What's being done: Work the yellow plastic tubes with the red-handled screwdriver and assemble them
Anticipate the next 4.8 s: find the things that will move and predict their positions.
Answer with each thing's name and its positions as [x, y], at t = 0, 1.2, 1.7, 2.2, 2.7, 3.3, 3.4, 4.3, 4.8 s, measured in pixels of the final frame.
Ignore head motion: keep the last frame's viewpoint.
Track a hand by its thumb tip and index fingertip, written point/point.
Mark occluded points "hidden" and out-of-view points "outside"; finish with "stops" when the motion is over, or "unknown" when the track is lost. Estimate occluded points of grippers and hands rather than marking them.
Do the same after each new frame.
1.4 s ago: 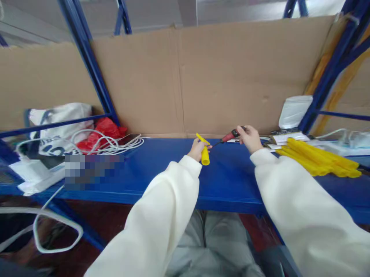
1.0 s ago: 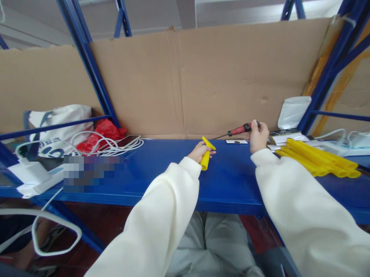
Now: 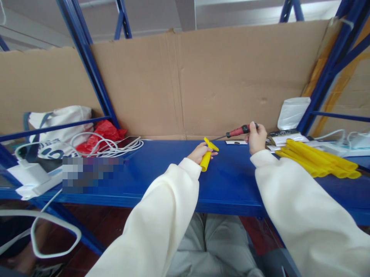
red-handled screwdriver: [238, 132] [238, 131] [237, 131] [237, 131] [235, 131] [232, 132] stops
right hand: [253, 119]/[251, 126] [252, 120]/[251, 126] [252, 120]/[251, 126] [249, 120]/[249, 125] [246, 119]/[248, 124] [243, 120]/[246, 127] [244, 119]/[245, 127] stops

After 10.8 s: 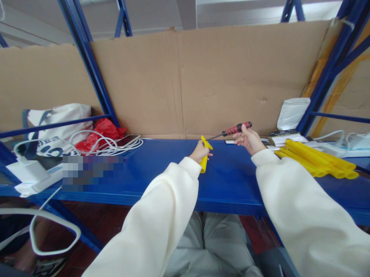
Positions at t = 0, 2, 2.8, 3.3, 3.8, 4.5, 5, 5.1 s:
yellow T-shaped plastic tube: [205, 156] [206, 155] [206, 147] [206, 146] [206, 152] [205, 149] [198, 143] [198, 143]
red-handled screwdriver: [233, 130] [235, 149] stops
black and white packaging card: [233, 142] [233, 142] [233, 142] [231, 141] [229, 139] [224, 135] [221, 135] [220, 137]
left hand: [209, 150]/[207, 142] [209, 150]/[205, 145] [213, 158]/[213, 149] [213, 154]/[212, 149] [212, 151]/[205, 148] [207, 153]/[205, 152] [198, 138]/[200, 140] [197, 138]/[200, 139]
right hand: [239, 121]/[238, 129] [241, 144]/[245, 146] [234, 143]/[240, 143] [236, 143]/[241, 141] unknown

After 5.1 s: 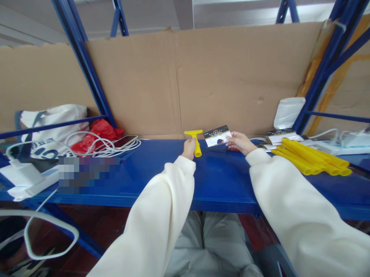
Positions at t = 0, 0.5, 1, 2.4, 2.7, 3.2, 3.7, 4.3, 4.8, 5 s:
yellow T-shaped plastic tube: [196, 143] [190, 140] [201, 140] [223, 152] [223, 152] [221, 153] [229, 148] [295, 132] [300, 141] [310, 148]
black and white packaging card: [218, 136] [213, 139] [210, 139] [213, 133] [210, 136] [205, 139] [218, 131] [281, 126] [279, 133] [282, 133]
left hand: [195, 138]/[198, 139] [191, 136]/[191, 136] [202, 137]/[202, 138] [202, 130]/[208, 133] [209, 137]/[209, 136] [204, 141]/[201, 135] [200, 141]/[194, 134] [207, 145]/[203, 139] [210, 149]/[212, 144] [212, 151]/[215, 151]
right hand: [224, 137]/[227, 137] [219, 139]/[223, 139] [215, 139]/[221, 140] [218, 134]/[223, 138] [216, 137]/[218, 136] [211, 150]/[208, 141] [220, 145]/[213, 139] [289, 134]/[284, 129] [290, 136]/[286, 134] [281, 126]/[280, 126]

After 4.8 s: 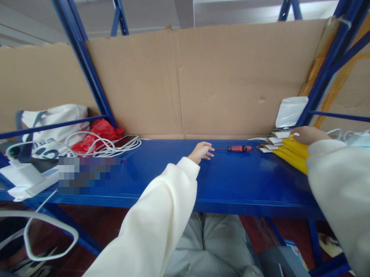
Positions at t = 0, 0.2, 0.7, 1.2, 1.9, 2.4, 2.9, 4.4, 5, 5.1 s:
yellow T-shaped plastic tube: [302, 141] [313, 149] [313, 149] [313, 149] [313, 149] [313, 149] [312, 148] [224, 139] [220, 148] [218, 147]
red-handled screwdriver: [235, 148] [235, 148] [235, 149] [258, 151] [262, 151] stops
black and white packaging card: [282, 133] [285, 133] [285, 133] [285, 133] [285, 133] [287, 133] [284, 132] [212, 133] [209, 138] [209, 138]
left hand: [211, 149]/[212, 144] [213, 151]/[216, 151] [213, 156]/[218, 158] [214, 156]/[218, 159] [214, 156]/[217, 157] [213, 156]/[217, 157] [213, 155]/[217, 157] [217, 138]/[220, 134] [205, 134]/[210, 137] [203, 133]/[208, 136]
right hand: [292, 136]/[288, 134] [283, 126]/[282, 126] [241, 150]/[237, 147] [253, 148]/[256, 154] [266, 137]/[267, 139] [290, 140]/[301, 137] [293, 142]/[298, 139] [222, 139]/[220, 135] [216, 138]/[219, 138] [217, 138]/[219, 140]

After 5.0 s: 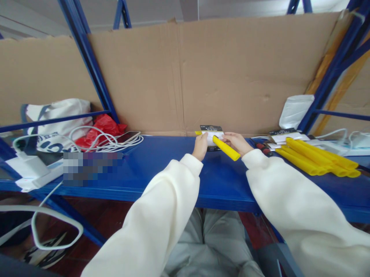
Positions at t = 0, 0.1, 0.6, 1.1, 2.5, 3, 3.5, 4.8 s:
yellow T-shaped plastic tube: [222, 145] [220, 145] [201, 135] [196, 137] [205, 149] stops
black and white packaging card: [212, 135] [211, 135] [213, 132] [216, 131] [236, 140] [239, 140] stops
left hand: [207, 131]/[212, 135] [206, 131]/[210, 134] [194, 132]/[199, 129] [198, 133]/[193, 130] [206, 142]/[203, 135] [207, 142]/[204, 136] [209, 143]/[205, 136] [209, 144]/[210, 139]
right hand: [219, 136]/[221, 135] [219, 136]/[221, 137] [222, 128]/[228, 134] [226, 123]/[232, 133] [240, 144]/[236, 142] [231, 145]/[232, 141] [228, 143]/[227, 140] [258, 147]/[259, 145]

